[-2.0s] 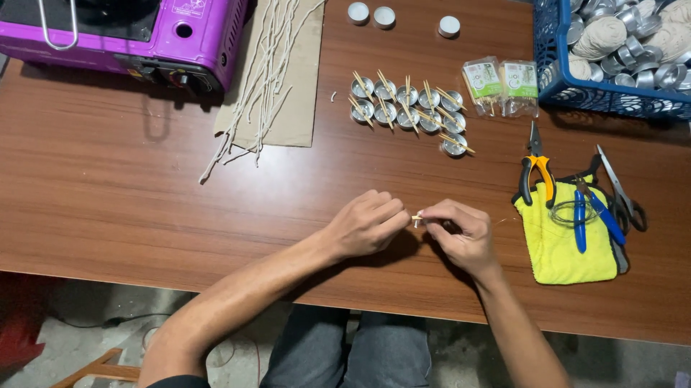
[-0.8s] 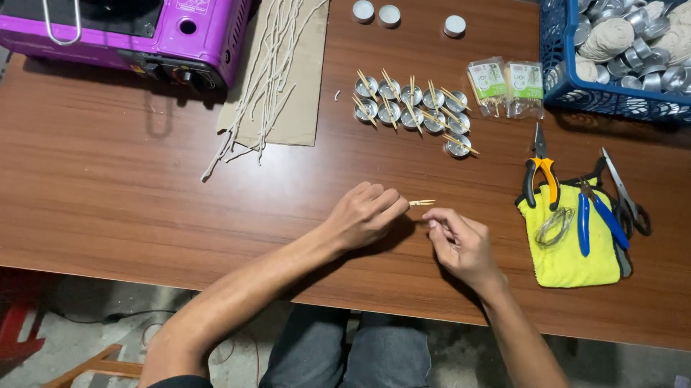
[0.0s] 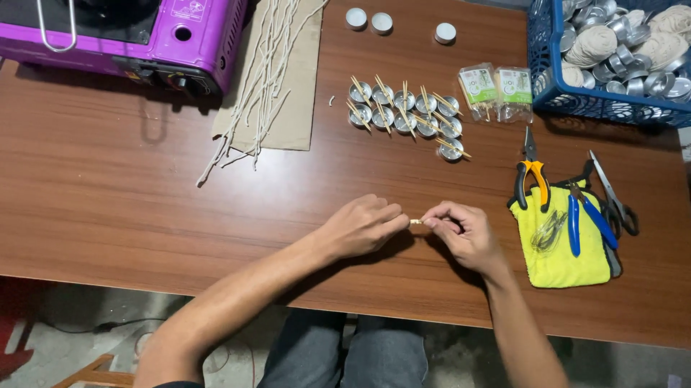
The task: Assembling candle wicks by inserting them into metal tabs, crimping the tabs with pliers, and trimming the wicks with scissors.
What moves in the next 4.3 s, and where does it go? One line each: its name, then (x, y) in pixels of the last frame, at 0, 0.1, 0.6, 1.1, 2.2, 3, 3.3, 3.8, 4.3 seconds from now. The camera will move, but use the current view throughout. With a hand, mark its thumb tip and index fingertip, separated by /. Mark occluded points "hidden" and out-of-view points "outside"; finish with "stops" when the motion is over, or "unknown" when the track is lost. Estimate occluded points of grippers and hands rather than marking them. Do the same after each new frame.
toothpick pair with short wick: (416, 222) (409, 210) (418, 222) (410, 209) stops
left hand: (401, 223)/(396, 226) (395, 215)/(391, 218) (400, 224)/(393, 231) (395, 213)/(395, 212) (398, 208)/(392, 206) (393, 216)/(395, 213) (398, 217)/(400, 217) stops
right hand: (427, 219)/(422, 221) (424, 223)/(419, 219) (419, 222)/(413, 217) (421, 220)/(415, 216) (424, 213)/(415, 205) (418, 214)/(412, 210) stops

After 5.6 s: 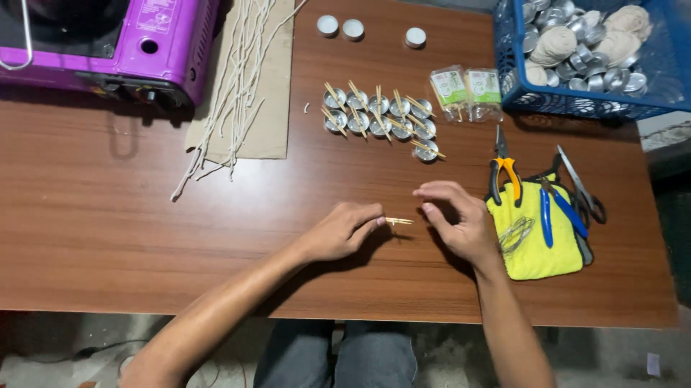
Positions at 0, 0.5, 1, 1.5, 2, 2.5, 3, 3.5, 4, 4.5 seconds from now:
toothpick pair with short wick: (392, 220) (384, 205) (383, 206) (383, 206) (380, 198) stops
blue-handled wire cutters: (554, 207) (554, 207) (565, 213) (628, 219) (474, 228) (415, 221) (410, 219) (409, 220) (444, 210) (568, 185)
left hand: (379, 220)/(379, 229) (374, 206)/(363, 219) (374, 207)/(362, 220) (376, 208)/(363, 221) (371, 198)/(360, 217) stops
right hand: (424, 202)/(417, 196) (573, 192)/(579, 195) (558, 215)/(566, 215) (662, 214)/(643, 220) (468, 234)/(484, 220) (414, 229)/(428, 219) (412, 223)/(431, 222) (409, 226)/(431, 229) (438, 213)/(459, 218) (562, 188)/(568, 198)

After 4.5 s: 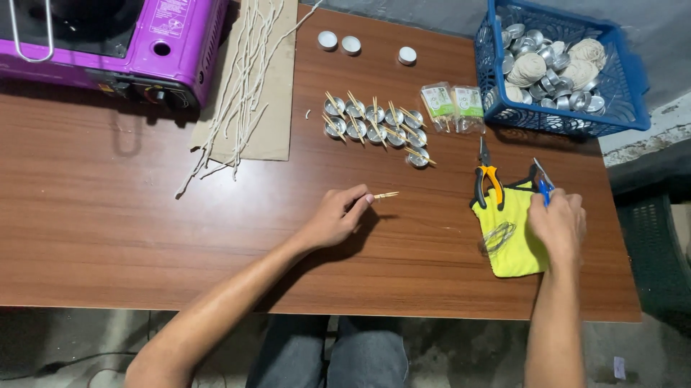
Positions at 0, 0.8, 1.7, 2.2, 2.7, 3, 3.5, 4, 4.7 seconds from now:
toothpick pair with short wick: (380, 196) (381, 205) (385, 210) (384, 208) (385, 209) (383, 204) (373, 190) (374, 190) (379, 198)
coil of thin wire: (498, 238) (498, 238) (498, 238) (498, 238) (498, 238) (498, 238) (502, 236) (581, 229) (570, 223)
left hand: (371, 197)/(362, 213) (374, 205)/(364, 220) (378, 211)/(369, 223) (377, 209)/(368, 221) (377, 210)/(368, 222) (375, 206)/(366, 217) (363, 192)/(356, 209) (364, 193)/(353, 209) (370, 201)/(364, 210)
right hand: (539, 194)/(544, 203) (393, 210)/(390, 206) (393, 208)/(394, 209) (393, 211)/(391, 208) (391, 209)/(393, 209) (405, 210)/(407, 191) (473, 235)/(475, 233) (600, 208)/(607, 208) (474, 192)/(494, 195)

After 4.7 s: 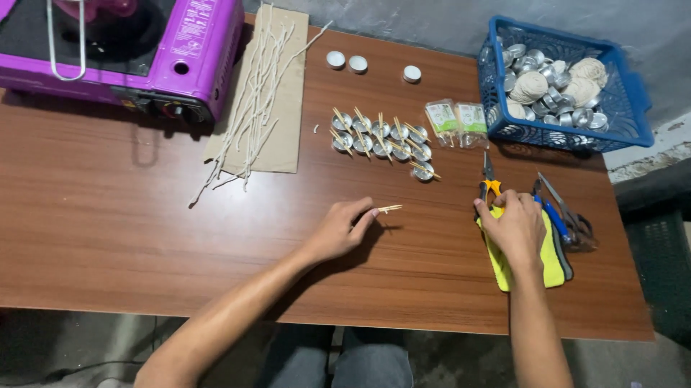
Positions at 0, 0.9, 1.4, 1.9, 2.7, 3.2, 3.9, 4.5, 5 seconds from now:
orange and black needle-nose pliers: (490, 186) (438, 249) (406, 250) (405, 249) (401, 251) stops
right hand: (479, 206)/(498, 209) (458, 260)/(435, 265) (422, 257)/(421, 277) (420, 259)/(415, 272) (413, 264)/(398, 266) (411, 260)/(398, 264) (409, 257)/(393, 268) (411, 255)/(391, 252) (413, 256)/(392, 253)

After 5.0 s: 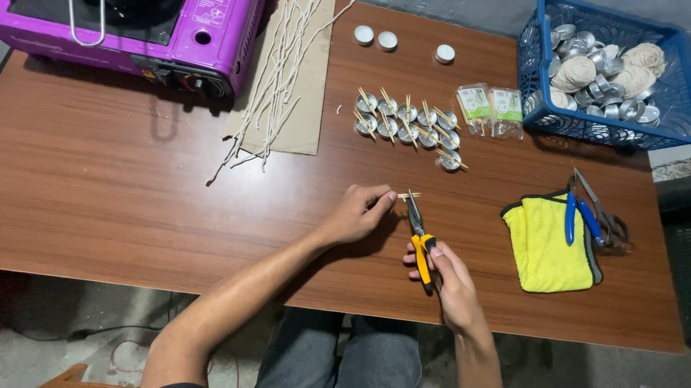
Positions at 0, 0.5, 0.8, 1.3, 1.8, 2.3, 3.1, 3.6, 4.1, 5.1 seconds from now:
toothpick pair with short wick: (402, 195) (401, 197) (401, 197) (399, 194) (396, 192) (391, 192) (389, 187) (392, 191) (394, 193) (396, 196)
orange and black needle-nose pliers: (421, 238) (420, 238) (421, 238) (421, 234) (455, 232) (461, 160) (453, 196) (441, 200) stops
left hand: (395, 195)/(385, 216) (396, 197)/(393, 216) (396, 197)/(386, 216) (393, 193)/(384, 214) (388, 188)/(373, 210) (383, 188)/(380, 208) (381, 185)/(379, 204) (385, 189)/(381, 208) stops
right hand: (434, 248)/(412, 243) (433, 248)/(411, 243) (432, 249)/(411, 243) (441, 248)/(424, 263) (477, 233)/(437, 252) (465, 182)/(467, 184) (446, 205)/(460, 201) (438, 209)/(451, 206) (437, 210)/(450, 207) (437, 208)/(449, 190)

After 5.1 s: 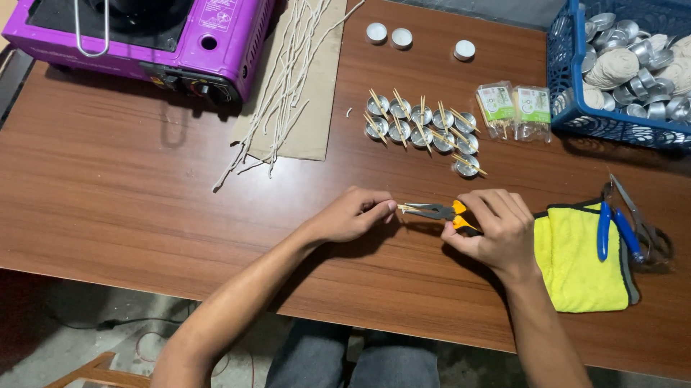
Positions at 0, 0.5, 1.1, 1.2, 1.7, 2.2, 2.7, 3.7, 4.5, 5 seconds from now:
toothpick pair with short wick: (403, 207) (404, 209) (404, 209) (405, 209) (405, 209) (404, 205) (402, 201) (396, 183) stops
orange and black needle-nose pliers: (453, 213) (457, 215) (459, 215) (459, 215) (458, 215) (458, 211) (465, 208) (430, 223) stops
left hand: (393, 204)/(389, 222) (398, 205)/(391, 224) (400, 207)/(393, 223) (399, 208)/(392, 224) (397, 207)/(390, 223) (394, 203)/(387, 221) (392, 198)/(385, 217) (393, 186)/(398, 209) stops
right hand: (448, 219)/(462, 200) (451, 219)/(468, 208) (451, 217)/(471, 210) (450, 219)/(471, 209) (449, 219)/(470, 208) (454, 215)/(473, 221) (460, 212)/(482, 220) (443, 229)/(440, 245) (442, 230)/(438, 248) (440, 229)/(434, 244)

